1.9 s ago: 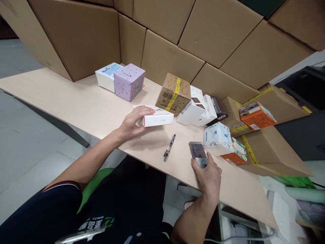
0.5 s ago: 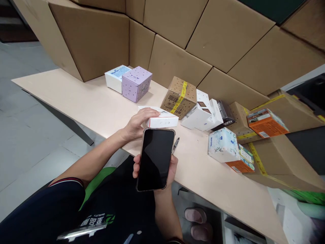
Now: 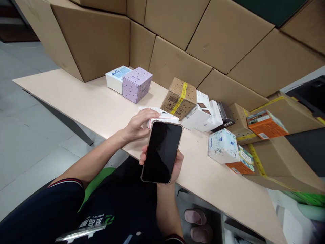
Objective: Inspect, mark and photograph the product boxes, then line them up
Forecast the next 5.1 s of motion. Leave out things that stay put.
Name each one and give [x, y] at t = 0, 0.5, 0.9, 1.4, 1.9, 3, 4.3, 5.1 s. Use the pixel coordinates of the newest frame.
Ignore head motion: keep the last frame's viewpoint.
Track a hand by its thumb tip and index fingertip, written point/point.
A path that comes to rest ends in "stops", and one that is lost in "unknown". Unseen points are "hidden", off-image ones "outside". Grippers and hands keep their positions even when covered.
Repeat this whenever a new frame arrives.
slim white box with red edge: [162, 116] [162, 115] [161, 119] [160, 116] [154, 111] [163, 92] [153, 86] [153, 86]
smartphone: [161, 152] [162, 151] [174, 153] [209, 172] [203, 169] [207, 167] [207, 166] [211, 173]
brown dotted carton with yellow tape: [180, 99] [180, 99] [180, 99] [180, 99] [180, 99] [180, 99] [182, 99] [179, 113]
purple dotted box: [137, 85] [137, 85] [137, 85] [137, 85] [137, 85] [149, 76] [141, 78] [141, 78]
left hand: [158, 132]/[161, 116] [157, 129]/[160, 116] [156, 127]/[161, 117] [152, 122]/[157, 113] [142, 123]/[149, 110] [157, 100]/[160, 99] [172, 98]/[175, 89] [160, 120]/[162, 106]
right hand: [176, 148]/[151, 143] [176, 146]/[153, 142] [188, 150]/[165, 141] [214, 169]/[212, 161] [198, 172]/[206, 167] [198, 164]/[202, 160] [198, 165]/[202, 160] [174, 139]/[184, 127]

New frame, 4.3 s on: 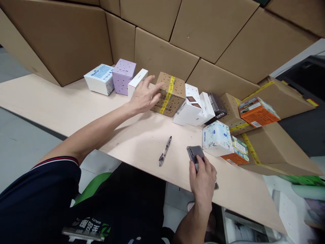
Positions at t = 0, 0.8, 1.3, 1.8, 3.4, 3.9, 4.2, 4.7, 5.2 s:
smartphone: [200, 163] [200, 174] stops
brown dotted carton with yellow tape: [169, 95] [165, 111] [154, 106] [160, 108] [153, 117] [150, 117] [152, 116] stops
black pen: [165, 151] [165, 151] [165, 151] [165, 151] [165, 151] [165, 154] [198, 148] [213, 119] [204, 116]
left hand: [159, 95]/[161, 85] [147, 120]/[149, 105] [140, 131]/[146, 110] [148, 136]/[159, 126] [134, 119]/[139, 105] [137, 125]/[139, 111] [141, 133]/[140, 117] [147, 132]/[151, 124] [147, 131]/[151, 124]
right hand: [192, 162]/[196, 156] [163, 139]/[174, 124] [161, 143]/[163, 130] [190, 132]/[183, 125] [179, 134]/[169, 125] [171, 146]/[166, 144] [180, 144]/[183, 146] [185, 111]/[182, 115] [174, 113]/[172, 118]

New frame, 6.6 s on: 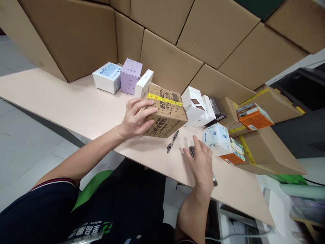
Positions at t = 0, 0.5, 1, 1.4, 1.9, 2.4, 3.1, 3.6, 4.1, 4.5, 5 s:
smartphone: [202, 165] [199, 158] [227, 164] [187, 157] [180, 139] [173, 137] [174, 138] [197, 146] [202, 162] stops
brown dotted carton with yellow tape: [165, 112] [164, 112] [165, 111] [165, 111] [159, 110] [158, 109] [159, 109] [163, 113] [162, 110] [157, 93] [161, 87]
left hand: [153, 120]/[157, 109] [151, 120]/[156, 108] [151, 120]/[156, 108] [152, 120]/[156, 109] [151, 120]/[155, 109] [150, 121]/[156, 110] [151, 120]/[156, 110] [151, 120]/[156, 110] [148, 113]/[153, 100] [162, 117]/[173, 110] [187, 111]/[192, 100]
right hand: [186, 148]/[194, 136] [194, 159]/[205, 153] [236, 167]/[224, 151] [201, 152]/[181, 141] [197, 134]/[168, 125] [189, 130]/[165, 122] [190, 130]/[165, 120] [211, 145]/[191, 129] [197, 164]/[207, 158] [197, 164]/[206, 157] [196, 162]/[203, 157]

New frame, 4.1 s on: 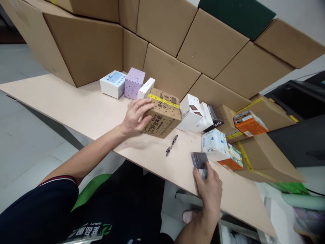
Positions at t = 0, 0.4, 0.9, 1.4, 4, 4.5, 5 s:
smartphone: [201, 166] [200, 165] [200, 165] [209, 172] stops
brown dotted carton with yellow tape: [162, 114] [158, 99] [162, 94] stops
black pen: [172, 145] [172, 145] [172, 145] [172, 145] [202, 136] [197, 129] [187, 145]
white Super Meal box: [191, 113] [191, 113] [197, 115] [195, 112] [171, 127] [171, 121] [173, 120]
left hand: [149, 117]/[154, 105] [162, 121]/[173, 115] [186, 117]/[191, 106] [188, 118]/[191, 110] unknown
right hand: [196, 169]/[206, 163] [196, 168]/[205, 162] [195, 167]/[202, 162] [180, 158]/[174, 147] [196, 134]/[188, 140] [196, 127]/[184, 132] [192, 131]/[182, 133]

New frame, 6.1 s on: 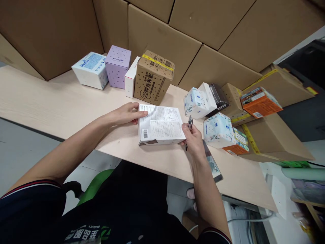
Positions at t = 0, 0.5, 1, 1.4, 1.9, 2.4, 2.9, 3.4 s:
smartphone: [212, 163] [212, 163] [212, 163] [212, 163] [212, 163] [212, 163] [212, 163] [202, 156]
black pen: [189, 129] [215, 129] [196, 120] [190, 121] [190, 121] [205, 127] [187, 126] [184, 132]
white Super Meal box: [161, 125] [163, 134] [169, 137] [168, 137] [168, 137] [170, 136] [168, 130] [166, 124]
left hand: [150, 113]/[146, 114] [153, 128]/[155, 113] [151, 147]/[166, 133] [150, 146]/[163, 128] [150, 146]/[163, 127] [151, 162]/[162, 143] [153, 150]/[165, 145] [153, 143]/[164, 138]
right hand: [182, 123]/[181, 128] [238, 120]/[216, 124] [183, 116]/[183, 119] [178, 118]/[175, 121] [176, 119]/[174, 121] [200, 120]/[198, 113] [187, 132]/[181, 128] [197, 160]/[208, 152]

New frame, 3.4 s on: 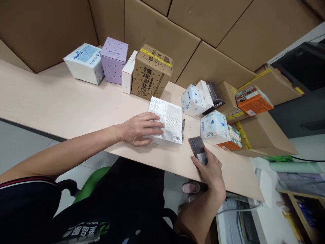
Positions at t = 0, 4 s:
smartphone: [200, 152] [162, 129]
right hand: [194, 156]/[204, 149] [177, 120]/[156, 111]

